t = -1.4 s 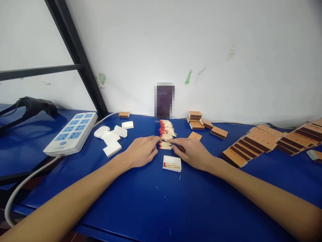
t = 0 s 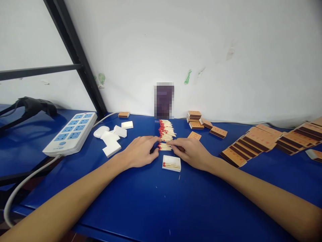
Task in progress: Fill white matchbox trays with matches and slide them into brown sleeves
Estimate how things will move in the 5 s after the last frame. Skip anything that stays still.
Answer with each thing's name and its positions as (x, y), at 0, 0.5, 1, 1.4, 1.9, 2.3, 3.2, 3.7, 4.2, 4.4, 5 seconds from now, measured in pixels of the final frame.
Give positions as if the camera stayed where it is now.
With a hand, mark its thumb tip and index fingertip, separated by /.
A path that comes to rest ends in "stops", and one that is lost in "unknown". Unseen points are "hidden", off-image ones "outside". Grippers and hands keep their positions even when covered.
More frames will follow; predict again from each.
white matchbox tray: (172, 163) (172, 163) (172, 163) (172, 163) (172, 163) (172, 163) (172, 163) (172, 163) (172, 170) stops
small bunch of red-tipped matches: (165, 147) (165, 147) (165, 147) (165, 148) (168, 148) (169, 148) (169, 149) (172, 153) (173, 156) (174, 156) (172, 159)
left hand: (159, 148)/(162, 141) (163, 150)/(162, 143) (163, 149)/(162, 146) (163, 148)/(161, 148) (159, 148)/(160, 147) (161, 149)/(161, 148) (154, 150)/(161, 149) (156, 156)/(162, 156) (170, 160)/(163, 159) (169, 161)/(163, 161) (176, 174)/(165, 164)
right hand: (173, 147)/(166, 145) (173, 146)/(166, 145) (171, 147)/(166, 147) (169, 148)/(167, 149) (169, 150)/(174, 150) (172, 149)/(175, 150) (173, 150)/(177, 152) (176, 156)/(184, 159) (175, 161)/(179, 160) (175, 162)/(178, 161) (178, 161)/(178, 161)

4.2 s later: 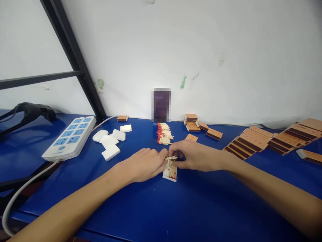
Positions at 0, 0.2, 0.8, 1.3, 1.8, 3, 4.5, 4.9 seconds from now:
small bunch of red-tipped matches: (171, 159) (171, 159) (170, 162) (170, 164) (170, 166) hidden hidden hidden
left hand: (168, 163)/(162, 162) (167, 164)/(161, 163) (174, 176)/(163, 166) (172, 178)/(162, 167) (166, 171)/(160, 163) (161, 146)/(160, 148) (156, 150)/(165, 151) (168, 169)/(169, 170)
right hand: (173, 164)/(177, 162) (173, 164)/(176, 164) (175, 163)/(175, 164) (179, 164)/(177, 166) (179, 168)/(176, 164) (173, 164)/(175, 170) (175, 164)/(173, 164) (181, 171)/(176, 170)

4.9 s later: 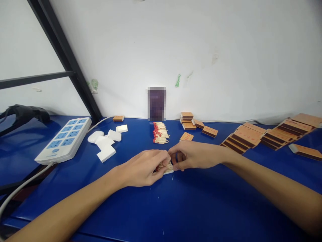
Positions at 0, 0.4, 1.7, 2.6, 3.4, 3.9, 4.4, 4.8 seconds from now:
left hand: (163, 168)/(164, 169) (166, 175)/(164, 161) (166, 171)/(160, 162) (152, 145)/(146, 147) (175, 227)/(186, 216) unknown
right hand: (176, 170)/(171, 169) (173, 169)/(166, 163) (165, 161)/(168, 166) (166, 146)/(160, 144) (166, 149)/(166, 150) (170, 149)/(170, 149) (168, 144)/(169, 148) (168, 147)/(169, 150)

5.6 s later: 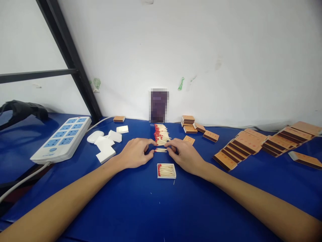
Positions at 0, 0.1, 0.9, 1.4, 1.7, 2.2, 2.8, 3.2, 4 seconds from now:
left hand: (153, 151)/(157, 147) (153, 151)/(157, 147) (154, 150)/(157, 148) (151, 140)/(149, 147) (153, 143)/(149, 150) (153, 147)/(158, 144) stops

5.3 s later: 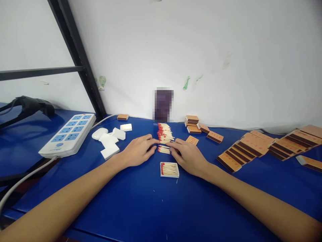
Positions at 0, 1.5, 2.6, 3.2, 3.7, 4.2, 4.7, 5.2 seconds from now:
small bunch of red-tipped matches: (164, 150) (165, 151) (167, 149) (167, 150) (169, 152) (170, 169) stops
left hand: (156, 147)/(161, 143) (165, 152)/(161, 150) (162, 151)/(160, 150) (165, 152)/(160, 151) (165, 156)/(159, 158) (169, 176)/(164, 172) (162, 167)/(160, 163) (167, 167)/(157, 165)
right hand: (172, 148)/(165, 146) (169, 152)/(170, 155) (168, 151)/(170, 153) (169, 151)/(170, 152) (172, 157)/(175, 158) (175, 173)/(182, 177) (182, 173)/(177, 168) (178, 175)/(177, 173)

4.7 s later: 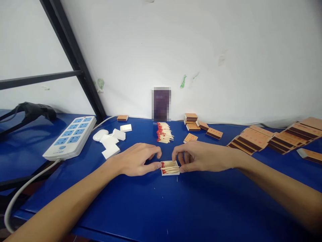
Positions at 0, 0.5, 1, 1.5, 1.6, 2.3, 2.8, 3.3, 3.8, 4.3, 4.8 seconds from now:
left hand: (162, 165)/(159, 162) (166, 165)/(157, 163) (167, 164)/(158, 164) (168, 165)/(159, 165) (168, 164)/(159, 165) (159, 143)/(152, 151) (155, 146)/(158, 141) (156, 147)/(160, 142) (158, 146)/(160, 141) (153, 145)/(161, 143) (151, 144)/(158, 144)
right hand: (181, 170)/(176, 166) (177, 172)/(177, 170) (173, 172)/(176, 170) (172, 168)/(172, 164) (170, 165)/(170, 165) (171, 146)/(165, 143) (173, 149)/(165, 145) (173, 149)/(165, 145) (173, 149)/(165, 143) (173, 149)/(165, 145) (173, 149)/(165, 146)

